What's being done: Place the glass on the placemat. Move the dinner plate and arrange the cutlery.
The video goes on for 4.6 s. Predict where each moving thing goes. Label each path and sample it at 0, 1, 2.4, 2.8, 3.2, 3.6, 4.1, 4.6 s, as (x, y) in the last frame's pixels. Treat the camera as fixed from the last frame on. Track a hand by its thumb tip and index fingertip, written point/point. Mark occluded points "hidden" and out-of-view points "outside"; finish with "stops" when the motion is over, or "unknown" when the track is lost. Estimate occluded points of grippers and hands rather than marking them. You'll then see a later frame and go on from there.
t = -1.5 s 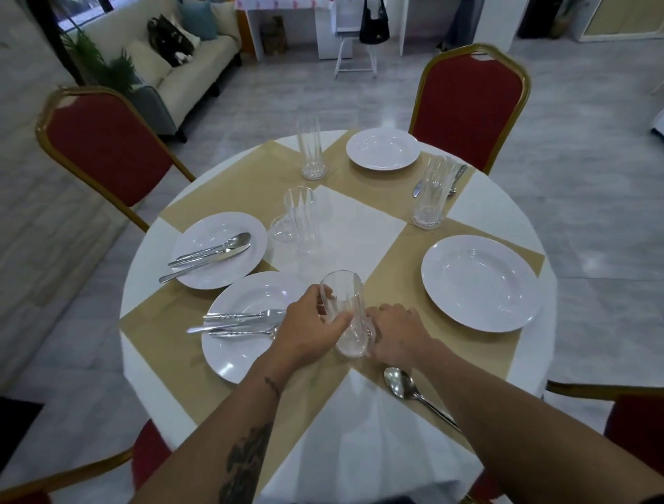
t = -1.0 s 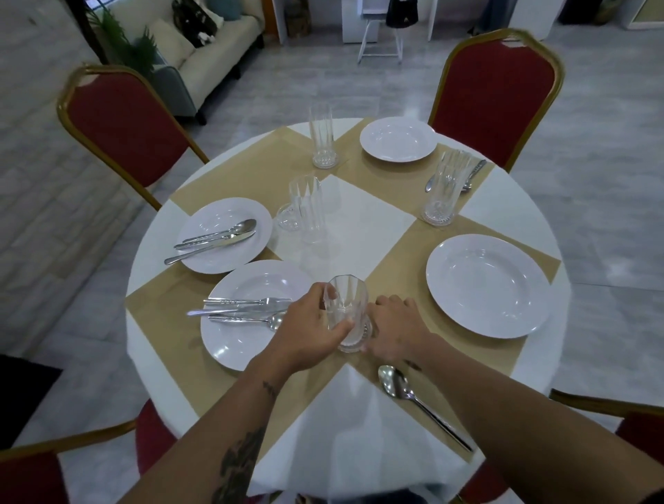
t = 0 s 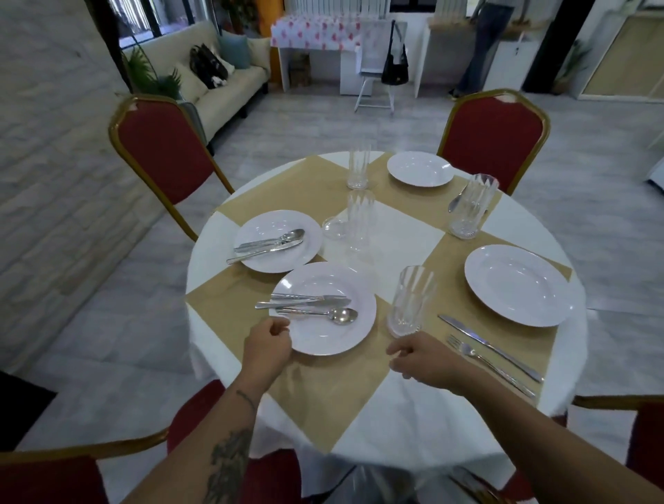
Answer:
large white dinner plate: (323, 308) (297, 327) (299, 335) stops
white dinner plate: (278, 241) (278, 241) (282, 199) (292, 192) stops
silver spoon: (322, 313) (322, 313) (322, 313) (322, 313) (322, 313) (322, 313) (322, 313) (299, 345)
silver fork: (308, 297) (308, 297) (308, 297) (308, 297) (308, 297) (281, 330) (283, 336) (287, 334)
left hand: (285, 333)/(291, 324) (247, 365)/(257, 365) (245, 271)/(245, 266) (245, 279)/(246, 268) (238, 280)/(241, 273) (235, 332)/(246, 325) (240, 343)/(241, 333) (256, 339)/(262, 339)
right hand: (393, 365)/(387, 355) (349, 357)/(335, 357) (301, 221)/(299, 212) (303, 208)/(306, 204) (295, 220)/(293, 218) (309, 323)/(309, 300) (324, 344)/(318, 324) (295, 351)/(287, 347)

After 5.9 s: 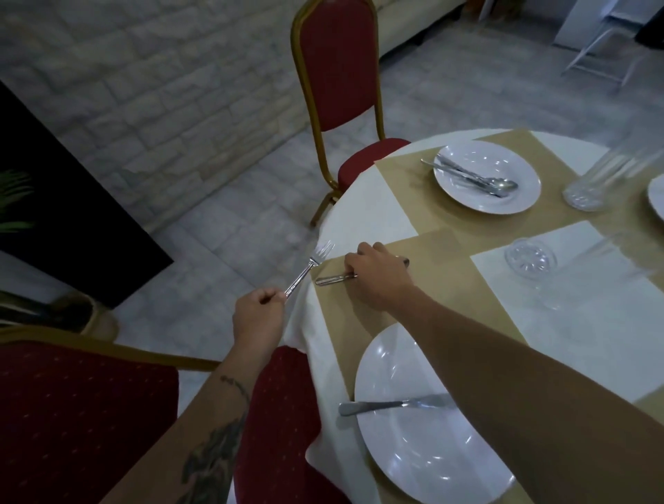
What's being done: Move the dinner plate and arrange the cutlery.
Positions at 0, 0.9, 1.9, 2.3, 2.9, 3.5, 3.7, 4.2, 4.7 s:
silver fork: (305, 271) (375, 287) (363, 289) stops
silver table knife: (399, 403) (399, 403) (399, 403) (399, 403) (407, 402) (388, 314) (384, 312) (386, 306) (373, 306)
left hand: (281, 292)/(287, 295) (345, 287)/(355, 288) (320, 274)/(326, 270) (319, 277)/(324, 270) (383, 411)/(379, 400) (351, 321)/(356, 322) (352, 317)/(362, 320) (344, 311)/(353, 307) (333, 321)/(334, 312)
right hand: (355, 268)/(352, 267) (377, 295)/(369, 284) (356, 292)/(352, 278) (356, 294)/(352, 280) (423, 397)/(421, 392) (411, 298)/(405, 307) (402, 298)/(400, 296) (379, 307)/(377, 298) (362, 302)/(359, 292)

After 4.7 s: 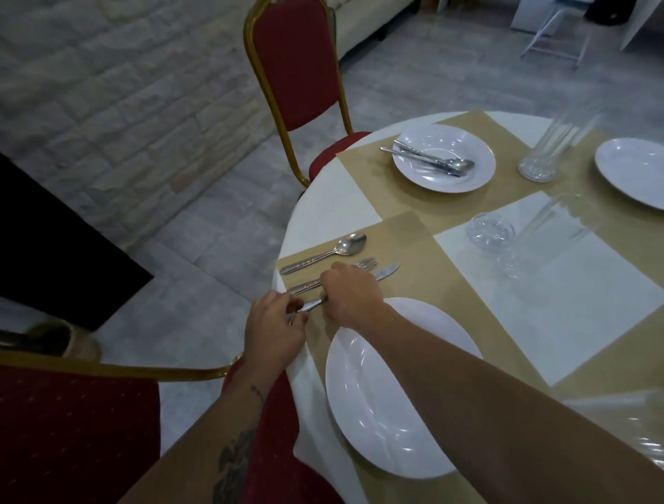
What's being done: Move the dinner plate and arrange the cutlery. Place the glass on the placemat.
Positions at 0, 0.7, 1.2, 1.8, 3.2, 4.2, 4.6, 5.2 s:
left hand: (303, 313)/(303, 304) (297, 310)/(301, 300) (326, 353)/(329, 345) (331, 393)/(334, 362) (132, 473)/(164, 443) outside (2, 153)/(28, 153) (194, 98)/(204, 99)
right hand: (330, 291)/(327, 282) (335, 294)/(331, 281) (455, 354)/(461, 326) (496, 439)/(480, 425) (332, 423)/(341, 366) (27, 287)/(52, 268) (121, 213)/(136, 210) (233, 195)/(255, 201)

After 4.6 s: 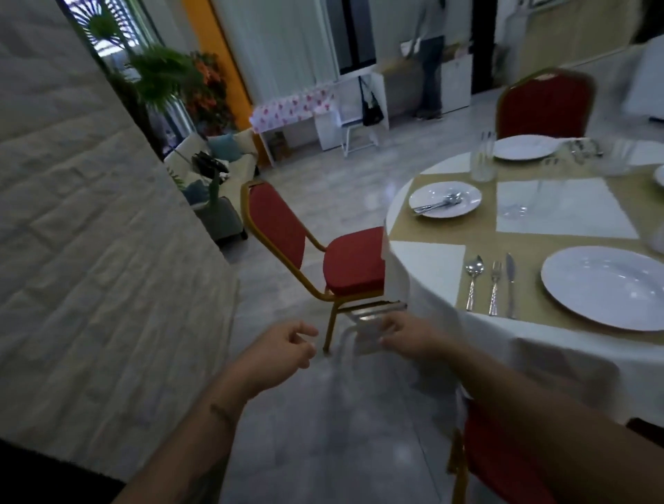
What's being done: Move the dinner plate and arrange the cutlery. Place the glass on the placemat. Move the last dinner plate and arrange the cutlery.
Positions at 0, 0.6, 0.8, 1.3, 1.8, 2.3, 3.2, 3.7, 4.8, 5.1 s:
tall clear ribbed glass: (548, 189) (548, 189) (548, 189) (548, 189) (553, 189) (554, 187) (488, 212) stops
round clear glass coaster: (515, 212) (515, 212) (515, 212) (515, 212) (515, 210) (489, 237) (478, 241) stops
white dinner plate: (445, 200) (445, 200) (445, 200) (445, 200) (445, 200) (445, 200) (445, 200) (445, 200) (428, 204) (426, 204)
left hand: (312, 345)/(319, 335) (344, 243)/(351, 239) (381, 232)/(389, 229) (484, 198)/(489, 196) (508, 217)/(515, 193) (483, 237)/(499, 212) (466, 229)/(478, 212) (448, 199)/(459, 201) (404, 196)/(417, 186) (418, 205)/(422, 204)
right hand: (383, 339)/(380, 334) (415, 278)/(422, 275) (445, 260)/(450, 257) (527, 203)/(552, 205) (533, 198)/(564, 199) (528, 198)/(543, 199) (472, 225)/(494, 217) (477, 230)/(476, 237) (429, 222)/(430, 219) (428, 214)/(439, 211)

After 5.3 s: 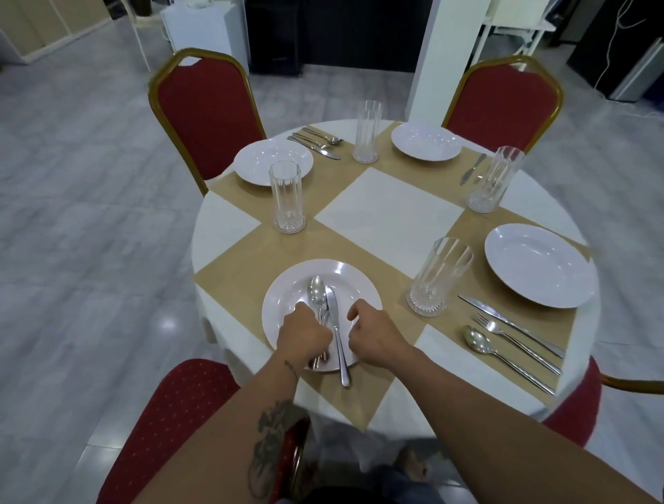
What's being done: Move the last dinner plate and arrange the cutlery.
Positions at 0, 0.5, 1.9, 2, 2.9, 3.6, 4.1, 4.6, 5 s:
silver spoon: (317, 307) (283, 295) (243, 257) (242, 256) (239, 250) (234, 254) stops
silver fork: (324, 318) (286, 302) (256, 259) (255, 258) (257, 265) (241, 271) stops
silver table knife: (337, 336) (326, 328) (288, 272) (287, 272) (287, 270) (255, 273) (258, 279) (255, 279) (260, 276)
left hand: (319, 334)/(313, 320) (268, 321)/(279, 314) (237, 265)/(242, 264) (235, 269)/(239, 268) (249, 265)/(247, 259) (212, 278)/(216, 272) (208, 276)/(213, 271) (207, 274)/(213, 269) (220, 285)/(225, 279)
right hand: (358, 334)/(350, 320) (325, 332)/(331, 317) (280, 271)/(285, 259) (279, 271)/(284, 260) (281, 269)/(287, 258) (253, 259)/(272, 246) (247, 270)/(271, 262) (240, 271)/(275, 254) (243, 283)/(242, 274)

